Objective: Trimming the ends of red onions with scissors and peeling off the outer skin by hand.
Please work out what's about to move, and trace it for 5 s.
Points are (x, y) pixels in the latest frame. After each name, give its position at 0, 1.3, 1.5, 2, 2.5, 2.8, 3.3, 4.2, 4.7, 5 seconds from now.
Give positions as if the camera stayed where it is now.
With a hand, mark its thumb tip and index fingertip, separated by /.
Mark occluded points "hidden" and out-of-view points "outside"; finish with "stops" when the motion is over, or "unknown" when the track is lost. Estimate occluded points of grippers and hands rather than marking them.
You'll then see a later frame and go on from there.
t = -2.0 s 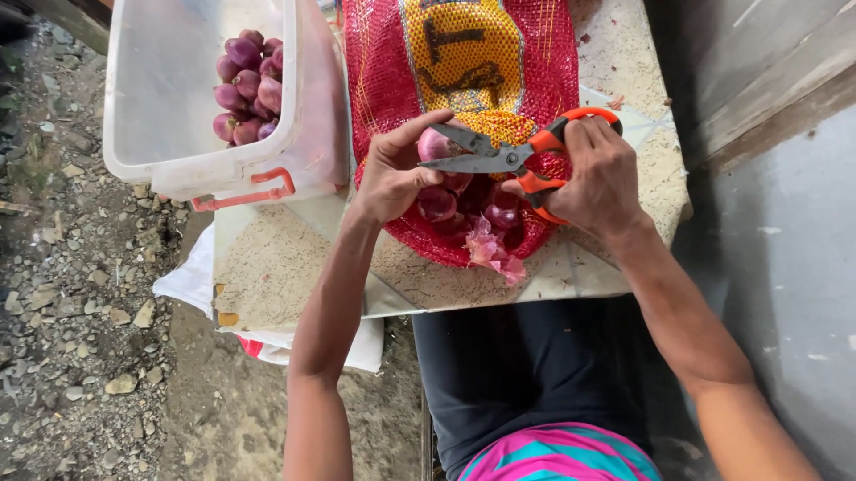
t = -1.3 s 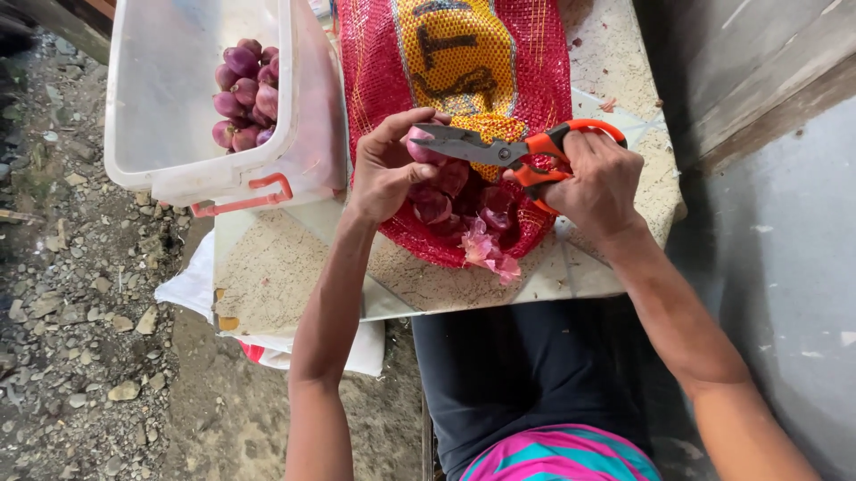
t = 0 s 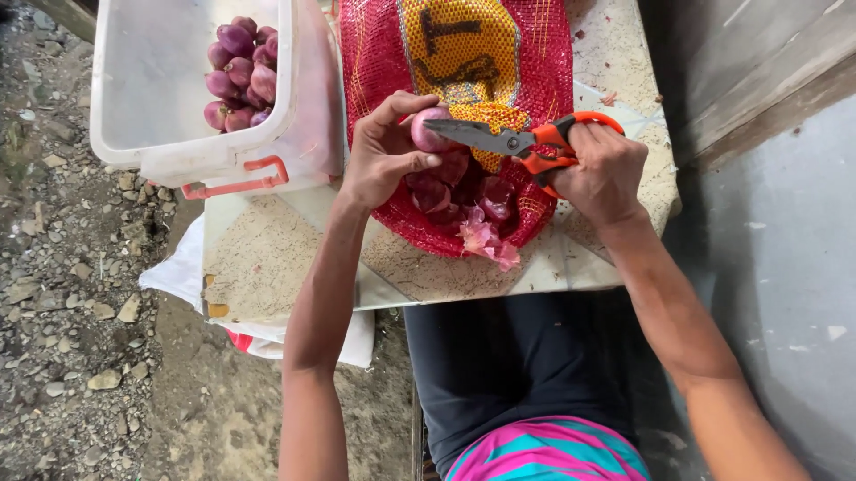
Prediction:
orange-handled scissors: (522, 142) (524, 133) (527, 135) (527, 132) (572, 138) (567, 135) (556, 133) (485, 48) (484, 3) (507, 22)
red onion: hidden hidden hidden hidden (464, 119) (435, 104) (430, 95) (388, 44) (380, 9) (404, 31)
red and yellow mesh sack: (461, 96) (461, 96) (461, 96) (461, 96) (461, 96) (461, 96) (461, 96) (440, 55) (433, 35) (442, 52)
left hand: (439, 158)/(430, 97) (416, 187)/(435, 175) (406, 170)/(396, 179) (414, 184)/(406, 163) (477, 148)/(478, 98) (451, 132)/(443, 80) (426, 105)/(439, 74) (400, 38)/(378, 40) (394, 1)/(372, 8) outside
right hand: (556, 149)/(562, 146) (534, 142)/(547, 135) (537, 144)/(549, 133) (537, 144)/(553, 137) (542, 151)/(574, 151) (530, 167)/(569, 155) (523, 167)/(558, 154) (475, 76)/(500, 79) (482, 30)/(504, 42) (512, 59)/(533, 55)

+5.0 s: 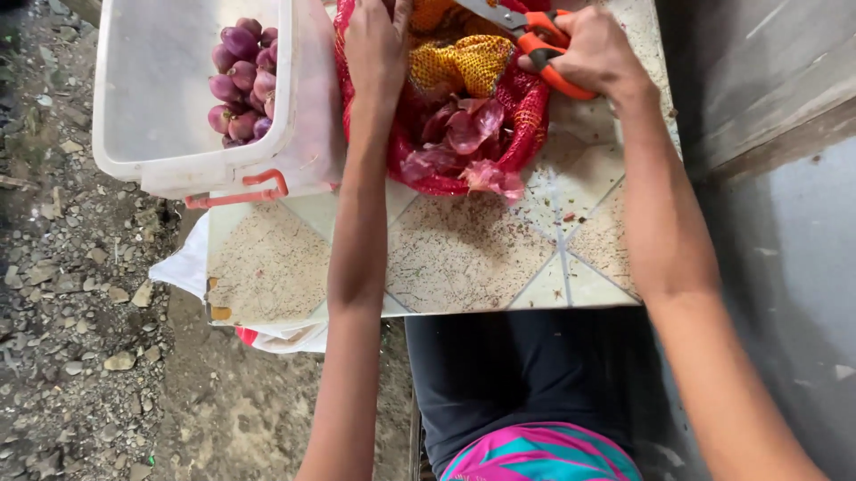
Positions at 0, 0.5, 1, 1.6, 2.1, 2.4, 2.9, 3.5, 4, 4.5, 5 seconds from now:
orange-handled scissors: (522, 25) (539, 38) (524, 52) (508, 75) (488, 90) (546, 69) (503, 109) (501, 107) (503, 102) (508, 99) (512, 104)
red onion: (413, 34) (472, 97) (524, 138) (433, 89) (398, 109) (391, 91) (422, 93) (420, 100) (422, 99) (426, 94) (421, 85)
red and yellow mesh sack: (452, 56) (447, 70) (450, 82) (453, 85) (447, 93) (454, 81) (448, 59) stops
left hand: outside (477, 96)/(476, 97) (538, 144)/(526, 128) (433, 97)/(433, 67) (407, 103)/(402, 94) (420, 94)/(403, 68) (400, 78)/(438, 93) (403, 77)/(435, 87) (399, 80)/(431, 86) (408, 78)/(433, 82) (417, 85)/(419, 61)
right hand: (525, 64)/(548, 60) (495, 49)/(537, 52) (498, 73)/(552, 79) (484, 104)/(516, 97) (506, 115)/(522, 116) (501, 89)/(541, 95) (495, 149)/(528, 104) (497, 140)/(524, 99) (501, 126)/(559, 120) (504, 134)/(567, 124) (526, 127)/(565, 132)

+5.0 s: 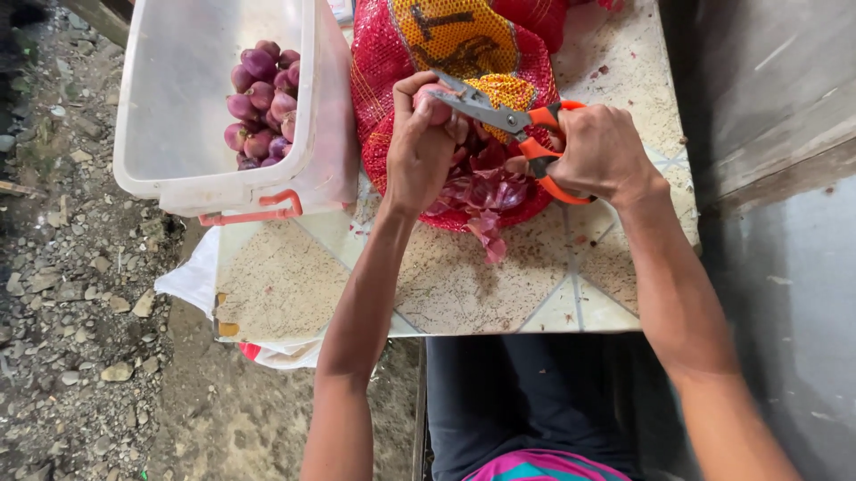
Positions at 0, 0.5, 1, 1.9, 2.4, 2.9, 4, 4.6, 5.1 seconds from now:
orange-handled scissors: (519, 123) (525, 115) (528, 113) (519, 114) (534, 95) (517, 110) (517, 115) stops
red onion: (433, 104) (439, 97) (425, 96) (426, 104) (420, 89) (421, 92) (426, 99) stops
left hand: (429, 104)/(431, 82) (443, 109)/(431, 79) (450, 105)/(429, 69) (448, 115)/(439, 70) (429, 110)/(423, 62) (442, 108)/(416, 66) (450, 113)/(418, 86) (445, 113)/(421, 72) (447, 117)/(429, 73)
right hand: (533, 145)/(571, 151) (552, 133)/(555, 148) (518, 153)/(574, 139) (519, 130)/(577, 140) (515, 133)/(566, 126) (536, 127)/(573, 132) (534, 125)/(569, 135) (513, 157)/(572, 144) (520, 136)/(573, 149)

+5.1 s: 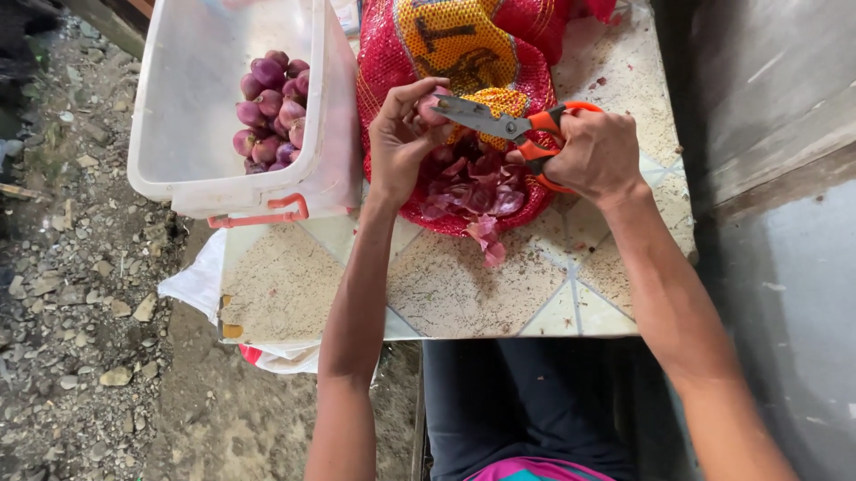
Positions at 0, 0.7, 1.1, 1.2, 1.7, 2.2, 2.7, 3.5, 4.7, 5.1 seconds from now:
left hand: (452, 126)/(436, 84) (449, 125)/(432, 89) (447, 126)/(428, 83) (449, 128)/(432, 83) (449, 132)/(434, 83) (429, 122)/(425, 91) (433, 125)/(435, 92) (441, 127)/(421, 85) (447, 130)/(424, 98) (447, 130)/(428, 91)
right hand: (522, 146)/(574, 159) (515, 147)/(576, 151) (515, 149)/(567, 142) (519, 142)/(565, 142) (527, 141)/(575, 153) (513, 155)/(567, 143) (527, 143)/(576, 155) (514, 155)/(568, 147) stops

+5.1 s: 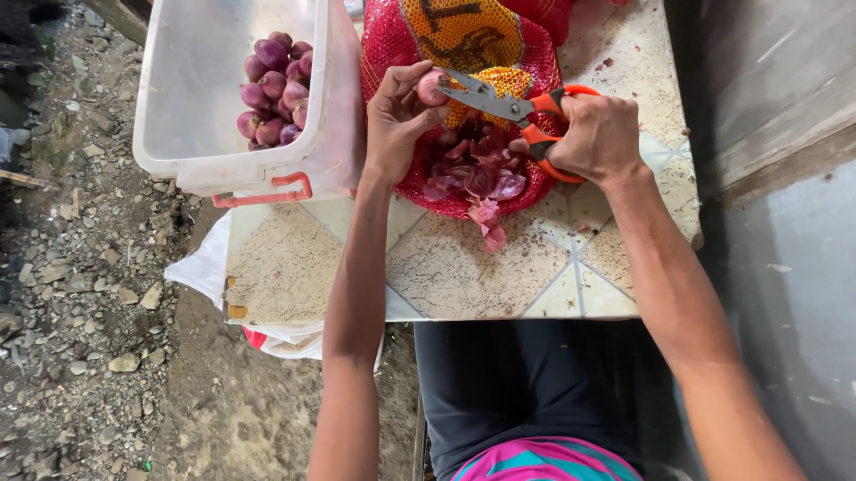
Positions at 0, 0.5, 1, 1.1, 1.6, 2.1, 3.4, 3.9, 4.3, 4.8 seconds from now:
orange-handled scissors: (523, 111) (524, 109) (554, 88) (553, 88) (553, 86) (550, 88) (535, 124) (525, 125) (521, 123) (516, 124)
red onion: (432, 88) (435, 91) (260, 63) (261, 70) (267, 102) stops
left hand: (450, 110)/(431, 71) (453, 114)/(432, 75) (299, 62)/(244, 57) (301, 62)/(261, 47) (441, 139)/(446, 120) (464, 117)/(453, 85) (435, 100)/(439, 95) (416, 97)/(431, 90) (409, 103)/(428, 80) (402, 96)/(420, 77)
right hand: (525, 129)/(572, 133) (534, 118)/(578, 138) (532, 113)/(573, 123) (533, 113)/(573, 124) (530, 115)/(573, 128) (527, 130)/(577, 130) (529, 167)/(569, 147) (525, 157)/(545, 122) (540, 142)/(570, 138) (549, 145)/(571, 144)

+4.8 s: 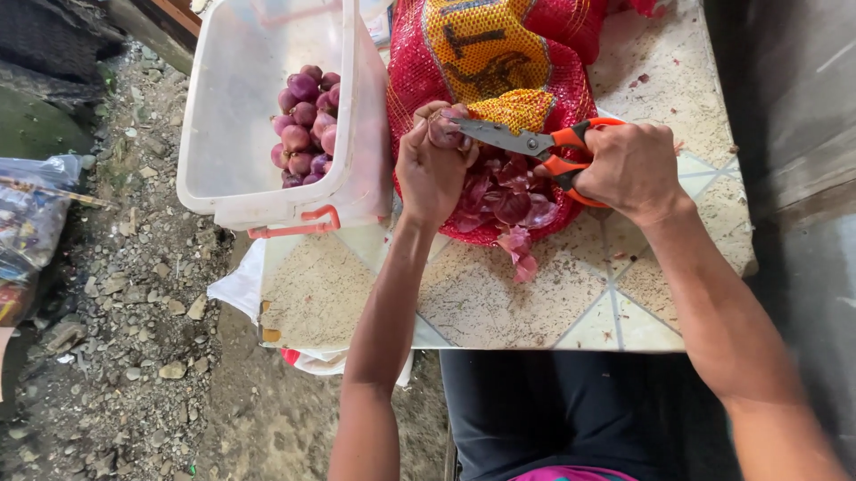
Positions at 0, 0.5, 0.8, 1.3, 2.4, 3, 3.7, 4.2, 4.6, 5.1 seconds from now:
orange-handled scissors: (540, 144) (541, 145) (549, 141) (540, 143) (558, 130) (545, 141) (547, 139) (541, 139) (537, 139) (535, 142)
left hand: (423, 124)/(440, 105) (433, 122)/(452, 105) (436, 115)/(470, 98) (421, 113)/(470, 113) (417, 109)/(454, 92) (421, 114)/(453, 93) (415, 110)/(441, 84) (419, 113)/(432, 97) (427, 120)/(425, 107) (435, 125)/(428, 109)
right hand: (575, 165)/(599, 163) (572, 169)/(598, 161) (573, 161)/(592, 161) (567, 169)/(584, 163) (568, 162)/(584, 167) (573, 169)/(586, 168) (554, 172)/(597, 168) (532, 171)/(590, 159) (567, 169)/(581, 159) (564, 173)/(577, 167)

